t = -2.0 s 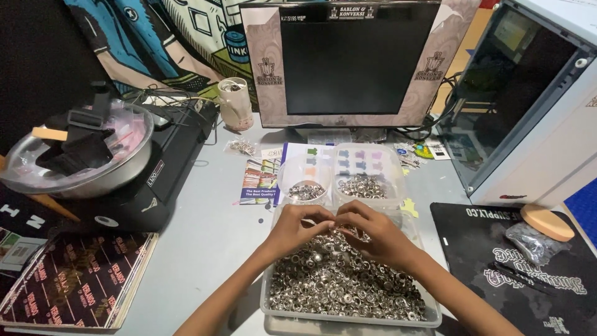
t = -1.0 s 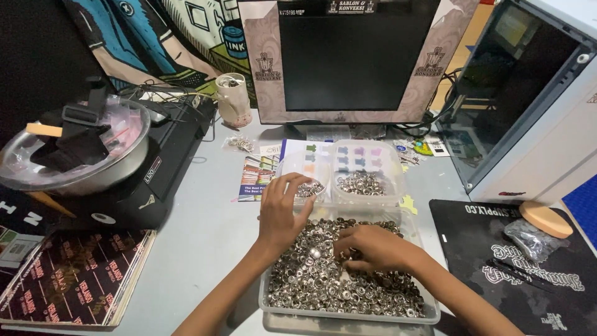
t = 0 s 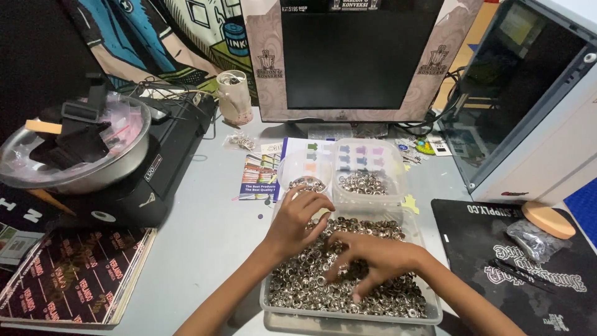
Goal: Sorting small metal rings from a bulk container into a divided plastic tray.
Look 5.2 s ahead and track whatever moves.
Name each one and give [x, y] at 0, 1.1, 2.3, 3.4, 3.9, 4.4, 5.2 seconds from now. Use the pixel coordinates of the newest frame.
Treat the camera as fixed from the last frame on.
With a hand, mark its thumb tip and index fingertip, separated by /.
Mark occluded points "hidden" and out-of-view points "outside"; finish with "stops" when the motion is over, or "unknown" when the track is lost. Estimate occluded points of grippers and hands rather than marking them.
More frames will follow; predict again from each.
left hand: [330, 217]/[334, 210] [332, 226]/[335, 218] [334, 248]/[337, 236] [317, 231]/[329, 228] [327, 222]/[334, 206] [333, 224]/[333, 219] [334, 229]/[329, 223]
right hand: [351, 302]/[329, 283] [344, 230]/[339, 221] [366, 203]/[362, 188] [341, 242]/[337, 235] [344, 224]/[336, 217] stops

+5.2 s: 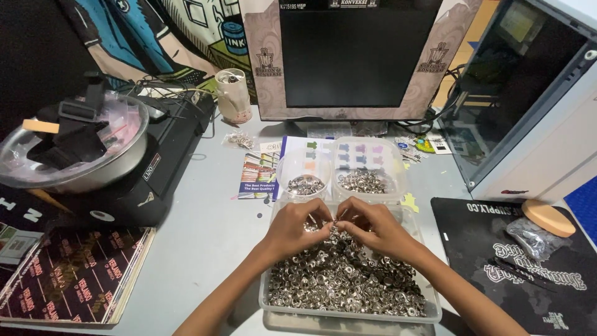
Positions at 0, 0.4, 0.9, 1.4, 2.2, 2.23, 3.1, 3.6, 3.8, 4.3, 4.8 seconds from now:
left hand: [333, 228]/[328, 222] [334, 227]/[334, 220] [333, 231]/[335, 224] [327, 275]/[335, 254] [318, 244]/[323, 234] [319, 243]/[324, 233] [330, 227]/[329, 223] [332, 235]/[330, 230] [333, 250]/[332, 226] [335, 279]/[308, 235] [337, 314]/[318, 257]
right hand: [340, 225]/[337, 219] [344, 225]/[345, 219] [348, 227]/[339, 216] [363, 201]/[368, 166] [357, 230]/[349, 223] [354, 229]/[348, 223] [345, 227]/[340, 222] [364, 201]/[361, 188] [345, 236]/[340, 227] [373, 267]/[364, 246] [353, 292]/[348, 269]

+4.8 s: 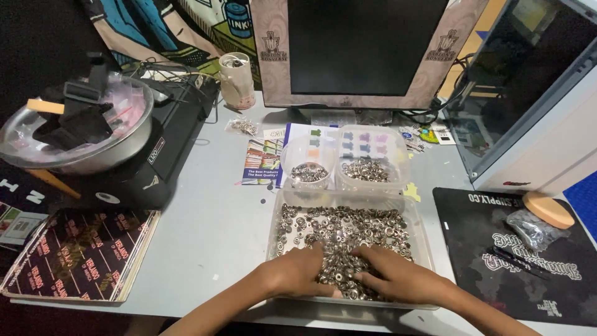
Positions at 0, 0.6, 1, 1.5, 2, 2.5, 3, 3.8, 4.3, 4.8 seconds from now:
left hand: [340, 296]/[322, 241] [333, 233]/[329, 212] [334, 215]/[334, 206] [334, 216]/[336, 212] [337, 218]/[333, 213] [335, 216]/[333, 205] [329, 219]/[333, 213] [339, 231]/[340, 218] [336, 222]/[339, 213] [336, 220]/[338, 210]
right hand: [355, 275]/[350, 254] [347, 226]/[336, 217] [340, 211]/[333, 211] [346, 212]/[343, 207] [348, 215]/[343, 208] [379, 178]/[373, 169] [347, 226]/[348, 218] [346, 223]/[338, 220] [349, 218]/[340, 217] [355, 215]/[343, 208]

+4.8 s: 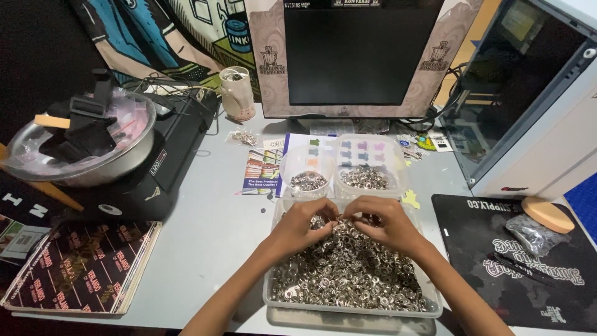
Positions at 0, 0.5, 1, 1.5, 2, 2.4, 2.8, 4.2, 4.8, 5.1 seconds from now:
left hand: [335, 227]/[337, 218] [327, 260]/[337, 239] [304, 233]/[310, 230] [332, 239]/[335, 234] [330, 230]/[331, 227] [332, 237]/[330, 232] [334, 234]/[334, 228] [301, 187]/[307, 177] [335, 231]/[339, 219] [334, 236]/[336, 226]
right hand: [353, 222]/[342, 215] [356, 213]/[351, 206] [357, 237]/[353, 232] [352, 226]/[343, 219] [352, 232]/[340, 226] [349, 233]/[336, 227] [349, 231]/[337, 228] stops

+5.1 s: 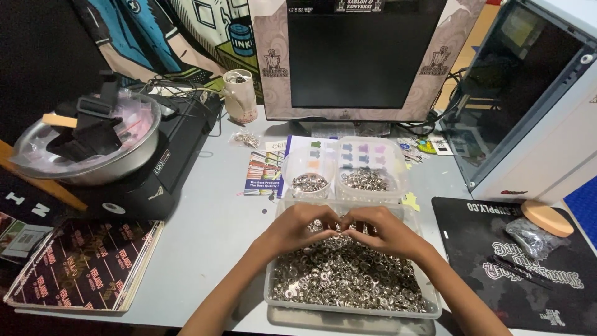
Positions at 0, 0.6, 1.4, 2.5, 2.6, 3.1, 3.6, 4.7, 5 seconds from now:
left hand: [335, 237]/[338, 227] [329, 217]/[330, 211] [310, 191]/[311, 184] [317, 204]/[320, 195] [315, 202]/[320, 198] [316, 204]/[321, 199] [320, 207]/[322, 202] stops
right hand: [347, 233]/[341, 232] [349, 243]/[337, 238] [350, 242]/[340, 239] [386, 241]/[387, 245] [383, 231]/[375, 230] [364, 228]/[354, 226] [342, 231]/[335, 227] [355, 219]/[345, 214] [379, 187]/[373, 175]

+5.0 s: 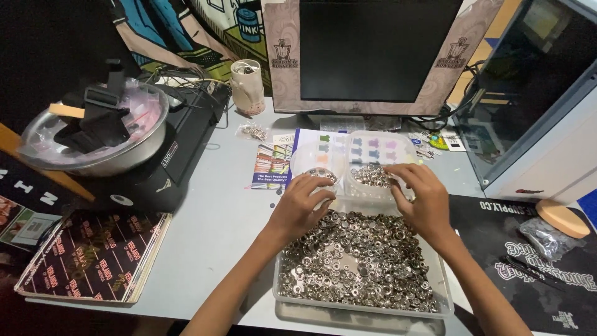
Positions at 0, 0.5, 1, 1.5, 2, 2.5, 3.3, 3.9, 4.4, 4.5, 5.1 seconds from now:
left hand: [329, 201]/[333, 199] [303, 229]/[280, 221] [280, 242]/[275, 251] [274, 244]/[270, 250] [275, 241]/[272, 246] [273, 244]/[268, 246] [282, 241]/[277, 250] [282, 241]/[278, 250] [281, 242]/[277, 249] [281, 241]/[276, 249] [281, 236]/[277, 231]
right hand: [391, 184]/[385, 171] [421, 246]/[422, 230] [444, 259]/[450, 231] [448, 257]/[456, 229] [444, 251]/[450, 224] [444, 250]/[453, 225] [420, 242]/[414, 222] [343, 250]/[344, 252] [298, 239]/[300, 241] [313, 241]/[295, 238] [366, 242]/[352, 235]

